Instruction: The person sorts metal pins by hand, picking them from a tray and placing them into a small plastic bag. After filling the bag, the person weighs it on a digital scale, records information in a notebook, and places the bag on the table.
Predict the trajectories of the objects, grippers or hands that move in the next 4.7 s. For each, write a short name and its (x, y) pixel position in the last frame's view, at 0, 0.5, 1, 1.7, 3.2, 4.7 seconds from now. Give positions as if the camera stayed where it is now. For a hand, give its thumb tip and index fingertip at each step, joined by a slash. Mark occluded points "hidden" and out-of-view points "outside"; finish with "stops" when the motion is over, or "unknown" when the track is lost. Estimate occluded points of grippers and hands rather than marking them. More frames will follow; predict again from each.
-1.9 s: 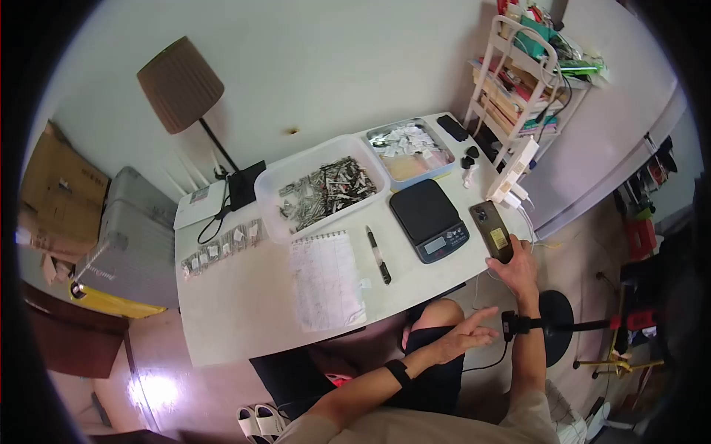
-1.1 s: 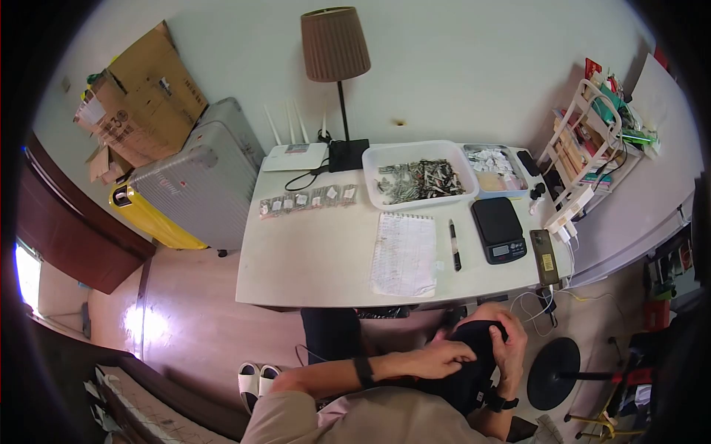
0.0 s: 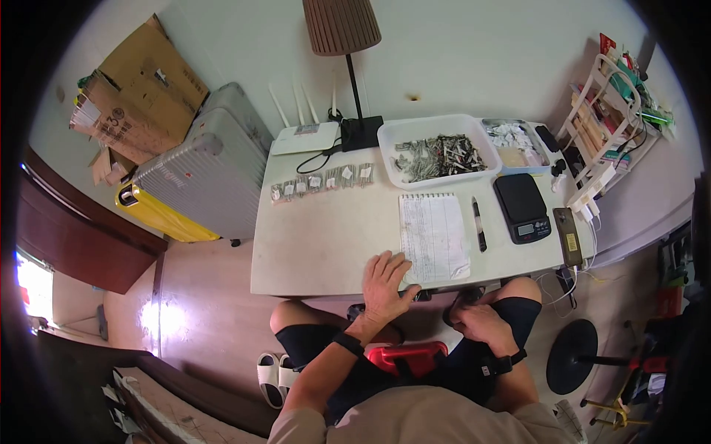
small clear plastic bag: hidden hidden hidden hidden (508, 151) (441, 298)
left hand: (416, 288)/(409, 264) (411, 290)/(408, 263) (409, 292)/(408, 260) (411, 292)/(408, 259) (410, 293)/(408, 261) (436, 300)/(437, 301)
right hand: (456, 328)/(458, 319) (454, 325)/(453, 318) (484, 265)/(477, 253) (517, 155)/(515, 147) (515, 155)/(514, 148) (451, 306)/(455, 290)

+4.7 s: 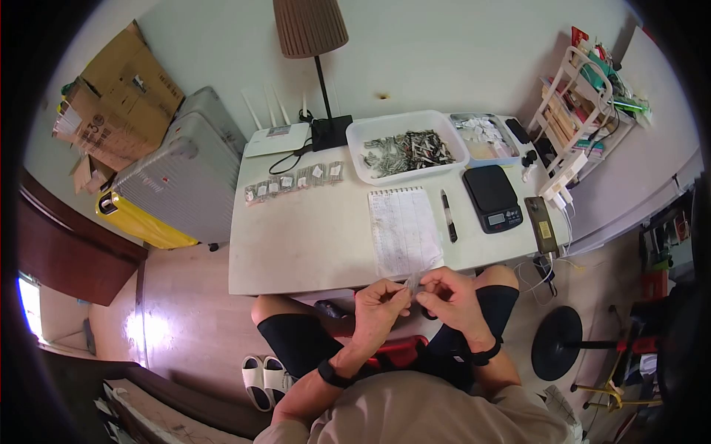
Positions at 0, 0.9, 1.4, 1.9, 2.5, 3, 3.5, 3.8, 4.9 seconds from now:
small clear plastic bag: (412, 287) (415, 292) (410, 294) (415, 307) (411, 314) (404, 302) (385, 223) (392, 210) (403, 226)
left hand: (408, 290)/(408, 291) (411, 300)/(407, 301) (412, 304)/(408, 305) (416, 314)/(411, 308) (414, 324)/(414, 296) (409, 309)/(403, 289) (395, 230)/(386, 214) (406, 216)/(397, 204) (415, 232)/(406, 222)
right hand: (422, 295)/(425, 279) (423, 299)/(422, 302) (418, 303)/(416, 305) (418, 300)/(410, 298) (415, 311)/(414, 287) (416, 294)/(413, 271) (434, 156)/(431, 152) (424, 144)/(421, 140) (437, 153)/(437, 154)

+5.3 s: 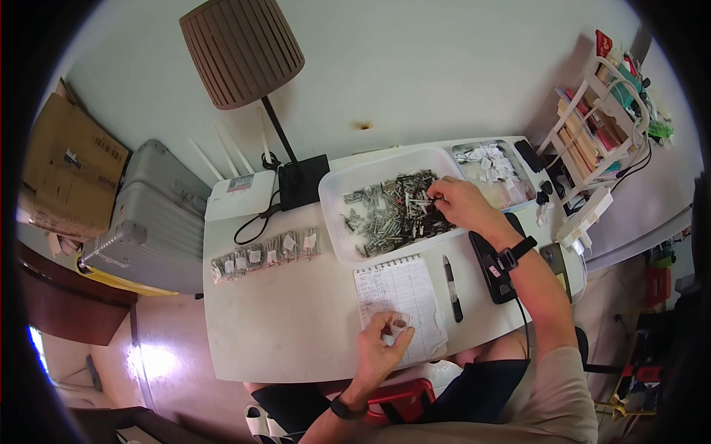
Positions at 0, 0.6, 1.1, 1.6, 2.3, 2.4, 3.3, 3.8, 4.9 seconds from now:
metal pin: hidden hidden hidden (412, 209) (405, 315) (400, 323) hidden hidden hidden
metal pin: hidden hidden hidden hidden hidden hidden hidden (366, 207) (391, 325)
right hand: (438, 199)/(436, 199) (423, 199)/(412, 194) (418, 218)/(402, 213) (416, 212)/(411, 208) (410, 313)/(405, 309) (406, 322)/(400, 315) (380, 205)/(374, 201) (373, 211)/(370, 206) (402, 326)/(400, 320)

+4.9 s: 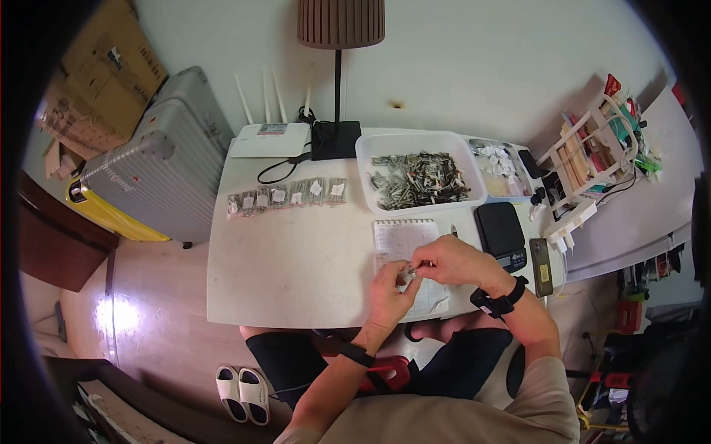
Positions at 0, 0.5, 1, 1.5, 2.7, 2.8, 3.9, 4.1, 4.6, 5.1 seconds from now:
small clear plastic bag: (405, 279) (408, 275) (407, 277) (408, 278) (405, 279) (405, 279) (404, 279) (403, 279) (406, 278) (426, 258)
metal pin: hidden hidden hidden hidden hidden hidden (440, 179) (445, 181) (451, 178) (444, 242)
left hand: (419, 279)/(407, 266) (420, 279)/(410, 267) (419, 280)/(410, 266) (417, 281)/(409, 268) (417, 282)/(408, 269) (416, 282)/(408, 269) (416, 282)/(407, 270) (415, 282)/(405, 270) (418, 284)/(408, 270) (434, 263)/(426, 248)
right hand: (421, 272)/(418, 267) (421, 249)/(419, 244) (404, 190)/(402, 189) (418, 177)/(422, 176) (447, 175)/(436, 171) (445, 178)/(435, 176) (447, 186)/(444, 182) (453, 188)/(451, 185) (451, 181)/(455, 179) (449, 244)/(446, 227)

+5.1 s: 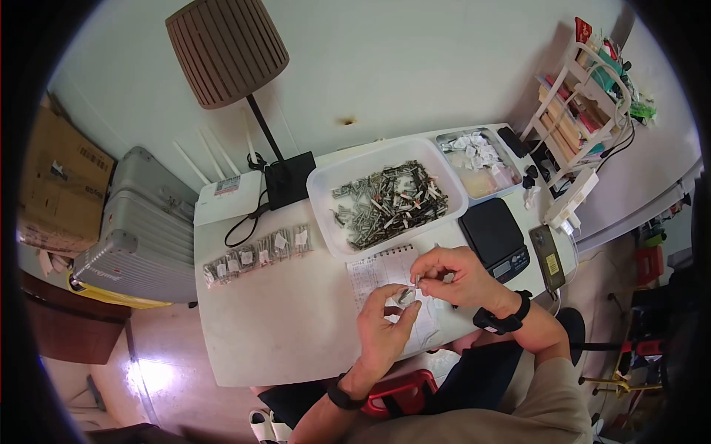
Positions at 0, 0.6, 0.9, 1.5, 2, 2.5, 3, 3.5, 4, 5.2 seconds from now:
small clear plastic bag: (403, 300) (402, 280) (400, 278) (396, 283) (399, 288) (406, 292) (409, 311) (406, 310) stops
metal pin: hidden hidden hidden hidden hidden (434, 202) (419, 301) hidden hidden hidden
left hand: (414, 302)/(402, 288) (416, 282)/(406, 268) (414, 281)/(405, 268) (410, 285)/(404, 273) (414, 290)/(407, 280) (421, 293)/(410, 282) (425, 308)/(414, 298) (419, 309)/(407, 298) stops
right hand: (423, 285)/(414, 268) (434, 210)/(426, 204) (439, 203)/(433, 201) (441, 212)/(442, 203) (439, 211)/(442, 206) (433, 218)/(439, 222) (419, 308)/(415, 302) (430, 294)/(422, 281) (409, 182)/(403, 179) (421, 187)/(417, 184)

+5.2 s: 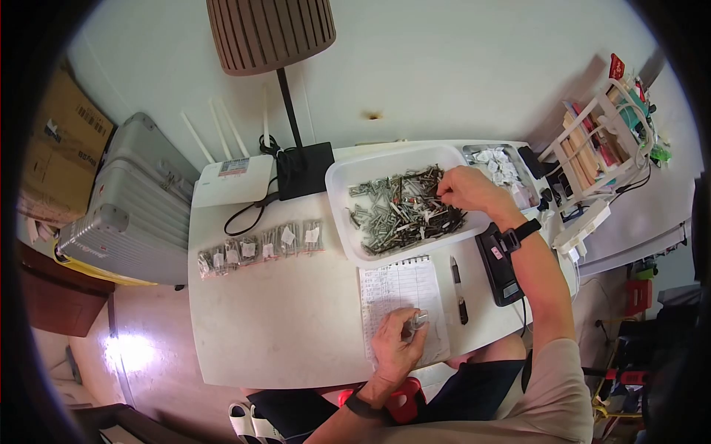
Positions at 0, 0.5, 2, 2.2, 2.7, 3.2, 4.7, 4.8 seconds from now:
right hand: (445, 197)/(440, 193) (415, 187)/(416, 184) (401, 233)/(395, 228) (395, 229)/(393, 229) (391, 215)/(388, 214) (385, 221)/(380, 217) (424, 323)/(420, 323) (425, 317)/(421, 316)

